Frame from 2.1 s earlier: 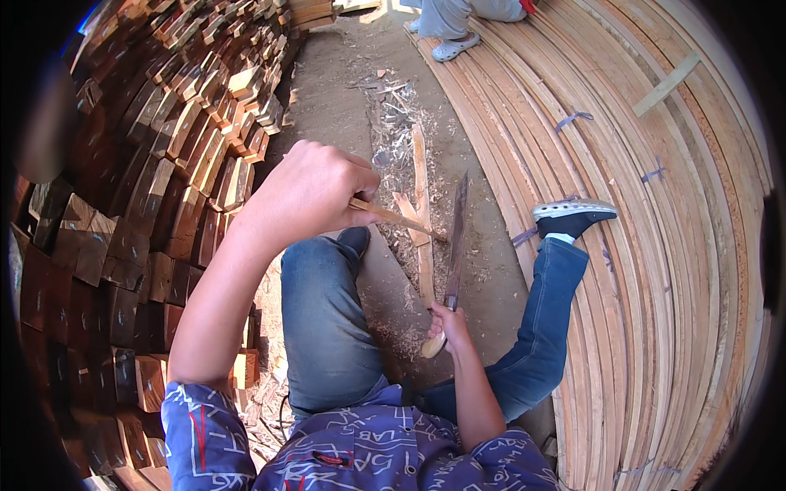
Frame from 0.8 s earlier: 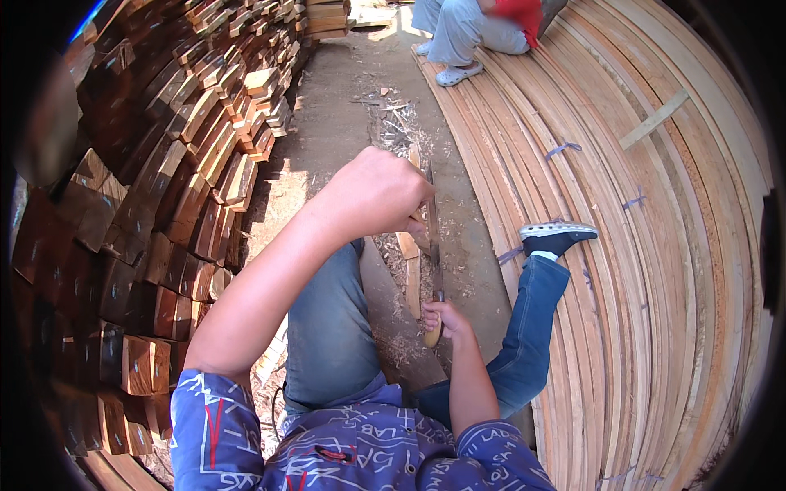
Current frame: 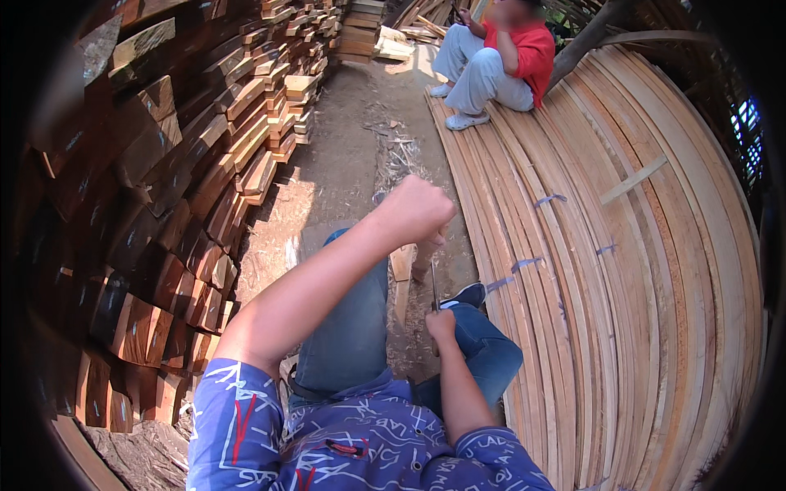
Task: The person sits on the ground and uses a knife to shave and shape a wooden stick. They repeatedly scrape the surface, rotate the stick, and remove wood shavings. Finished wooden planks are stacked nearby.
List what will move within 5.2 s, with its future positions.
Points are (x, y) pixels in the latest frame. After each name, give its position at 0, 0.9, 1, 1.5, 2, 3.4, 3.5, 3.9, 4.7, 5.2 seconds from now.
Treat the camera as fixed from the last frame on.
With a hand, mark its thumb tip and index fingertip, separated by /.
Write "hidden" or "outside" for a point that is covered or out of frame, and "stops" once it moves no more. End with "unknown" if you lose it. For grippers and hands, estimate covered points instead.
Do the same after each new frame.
long knife with wooden handle: (435, 288) (432, 277) (432, 280) (489, 236) (448, 289) (442, 282) (445, 286) (456, 300) (459, 304) (398, 257)
carved wooden stick: (425, 254) (440, 214) (443, 213) (476, 209) (488, 182) (463, 268) (460, 262) (440, 262) (433, 273) (420, 293)
left hand: (432, 244)/(428, 218) (462, 203)/(432, 174) (463, 200)/(434, 172) (506, 201)/(479, 173) (504, 203)/(480, 175) (437, 312)/(426, 278) (425, 297)/(411, 257) (391, 262)/(399, 248) (362, 217)/(357, 219) (355, 284)/(356, 267)
right hand: (427, 311)/(430, 320) (417, 328)/(419, 336) (416, 327)/(418, 334) (451, 280)/(452, 289) (432, 320)/(434, 328) (423, 305)/(426, 317) (421, 310)/(426, 321) (430, 325)/(436, 335) (428, 340)/(431, 349) (400, 332)/(402, 336)

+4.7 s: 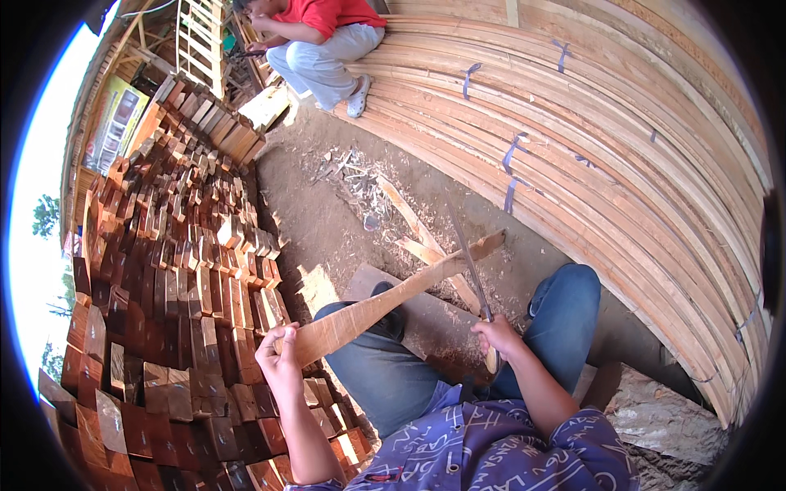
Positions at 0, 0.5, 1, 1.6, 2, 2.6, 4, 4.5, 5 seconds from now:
long knife with wooden handle: (473, 270) (373, 297) (374, 308) (342, 319) (332, 331) (354, 320) (391, 305) (414, 295) (413, 292)
carved wooden stick: (393, 298) (392, 328) (408, 326) (426, 330) (432, 337) (437, 328) (440, 332) (430, 330) (425, 325)
left hand: (290, 328)/(292, 328) (331, 371)/(325, 356) (351, 373)/(344, 362) (374, 385)/(368, 378) (386, 389)/(373, 393) (381, 393)/(368, 395) (386, 398)/(374, 404) (372, 393)/(359, 401) (360, 389)/(349, 394)
right hand: (472, 326)/(481, 332) (425, 353)/(436, 350) (435, 351)/(445, 348) (429, 372)/(441, 370) (431, 386)/(441, 381) (445, 370)/(453, 367) (452, 367)/(460, 366) (460, 351)/(467, 351) (463, 345)/(469, 345)

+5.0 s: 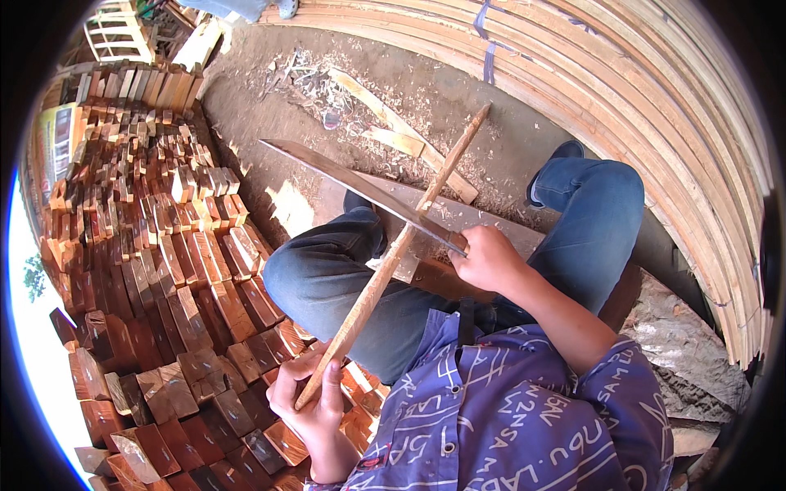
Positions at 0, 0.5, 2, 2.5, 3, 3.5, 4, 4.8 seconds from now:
long knife with wooden handle: (381, 199) (392, 187) (367, 240) (382, 213) (416, 175) (417, 177) (459, 187) (431, 149)
carved wooden stick: (398, 249) (396, 246) (398, 270) (399, 257) (390, 256) (383, 245) (393, 241) (389, 220)
left hand: (330, 356)/(320, 363) (332, 355)/(318, 362) (355, 373)/(334, 378) (352, 363)/(331, 370) (336, 350)/(320, 356) (318, 343)/(306, 345) (332, 354)/(319, 351) (307, 352)/(302, 350)
right hand: (457, 257)/(463, 254) (470, 242)/(479, 237) (475, 261)/(480, 251) (472, 262)/(478, 252) (490, 227)/(493, 217) (465, 239)/(478, 240) (472, 256)/(486, 258) (458, 206)/(468, 209)

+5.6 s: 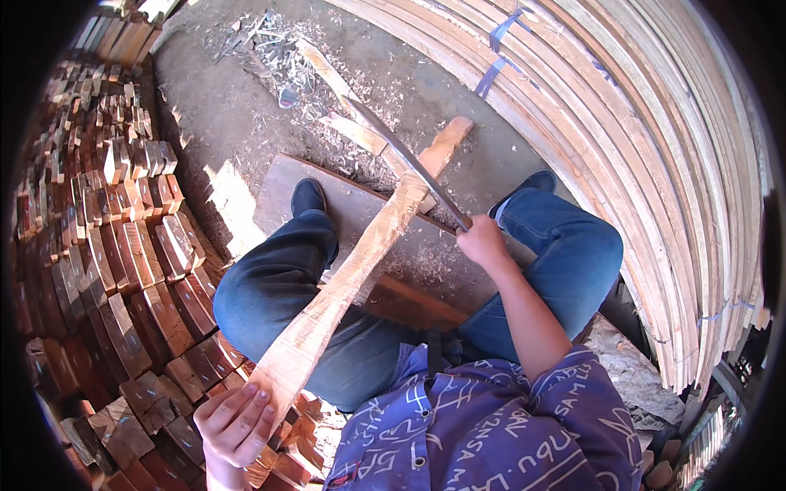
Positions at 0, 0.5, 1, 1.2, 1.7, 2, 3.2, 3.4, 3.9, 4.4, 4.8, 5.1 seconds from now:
long knife with wooden handle: (415, 166) (380, 183) (394, 181) (400, 185) (399, 176) (411, 178) (413, 182) (424, 186) (398, 181) (418, 181) (393, 194) (412, 187)
carved wooden stick: (362, 260) (350, 263) (348, 263) (344, 264) (342, 265) (348, 261) (345, 260) (344, 261) (345, 262) (349, 259) (344, 260) (344, 264)
left hand: (269, 410)/(265, 409) (260, 403)/(257, 402) (254, 397)/(251, 395) (256, 399)/(247, 395) (250, 396)/(247, 395) (251, 401)/(247, 399) (250, 394)/(247, 392) (248, 394)/(245, 393) (259, 400)/(248, 394) (254, 391)/(248, 388) (256, 395)/(246, 388) (259, 398)/(245, 380)
right hand: (461, 230)/(466, 233) (438, 236)/(449, 238) (448, 245)/(453, 245) (449, 248)/(456, 248) (445, 239)/(457, 240) (433, 246)/(446, 254) (435, 246)/(446, 253) (419, 244)/(434, 253) (445, 243)/(449, 237) (435, 241)/(447, 250) (457, 255)/(461, 249) (463, 248)/(468, 247)

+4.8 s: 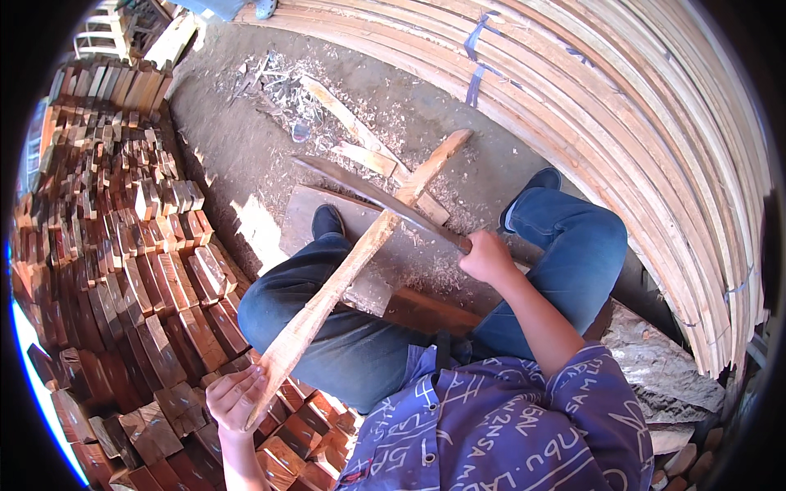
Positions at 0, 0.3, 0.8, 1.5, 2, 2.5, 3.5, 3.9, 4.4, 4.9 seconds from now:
long knife with wooden handle: (398, 209) (417, 201) (388, 219) (423, 185) (414, 197) (428, 206) (419, 194) (435, 205) (418, 192) (371, 198)
right hand: (463, 259)/(468, 253) (471, 253)/(477, 252) (436, 273)/(449, 274) (466, 245)/(475, 244) (472, 251)/(476, 247) (451, 261)/(464, 267) (472, 243)/(481, 240) (450, 257)/(464, 263) (476, 245)/(482, 239) (435, 263)/(442, 260)

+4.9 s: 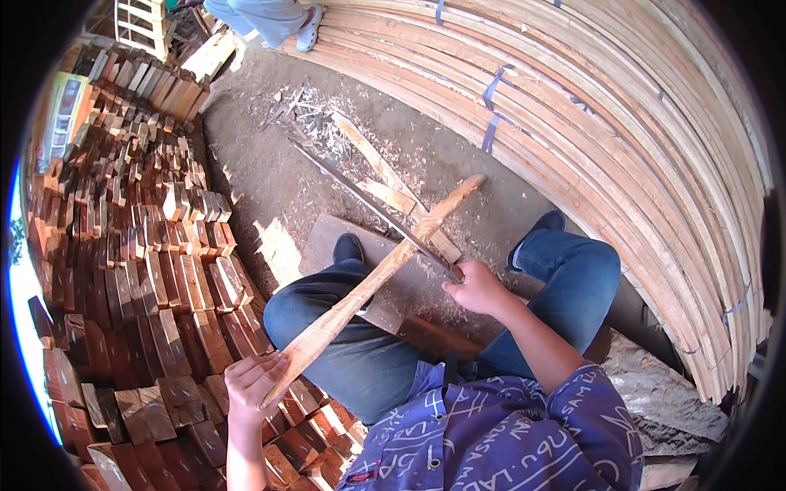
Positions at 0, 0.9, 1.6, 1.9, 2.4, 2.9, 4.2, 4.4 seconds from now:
long knife with wooden handle: (395, 226) (452, 235) (403, 236) (352, 274) (367, 313) (414, 291) (359, 330) (396, 288)
carved wooden stick: (367, 288) (361, 291) (346, 312) (378, 344) (418, 355) (434, 351) (430, 339) (430, 333)
left hand: (294, 377)/(282, 362) (293, 375)/(281, 359) (305, 339)/(299, 338) (341, 383)/(338, 385) (391, 422)/(382, 420) (412, 432)/(407, 429) (409, 435)/(408, 438) (408, 433)/(405, 436)
right hand: (448, 287)/(454, 286) (460, 278)/(474, 283) (429, 343)/(441, 339) (415, 342)/(434, 334) (446, 359)/(456, 356) (483, 349)/(495, 346) (474, 358)/(488, 354) (478, 345)/(493, 344)

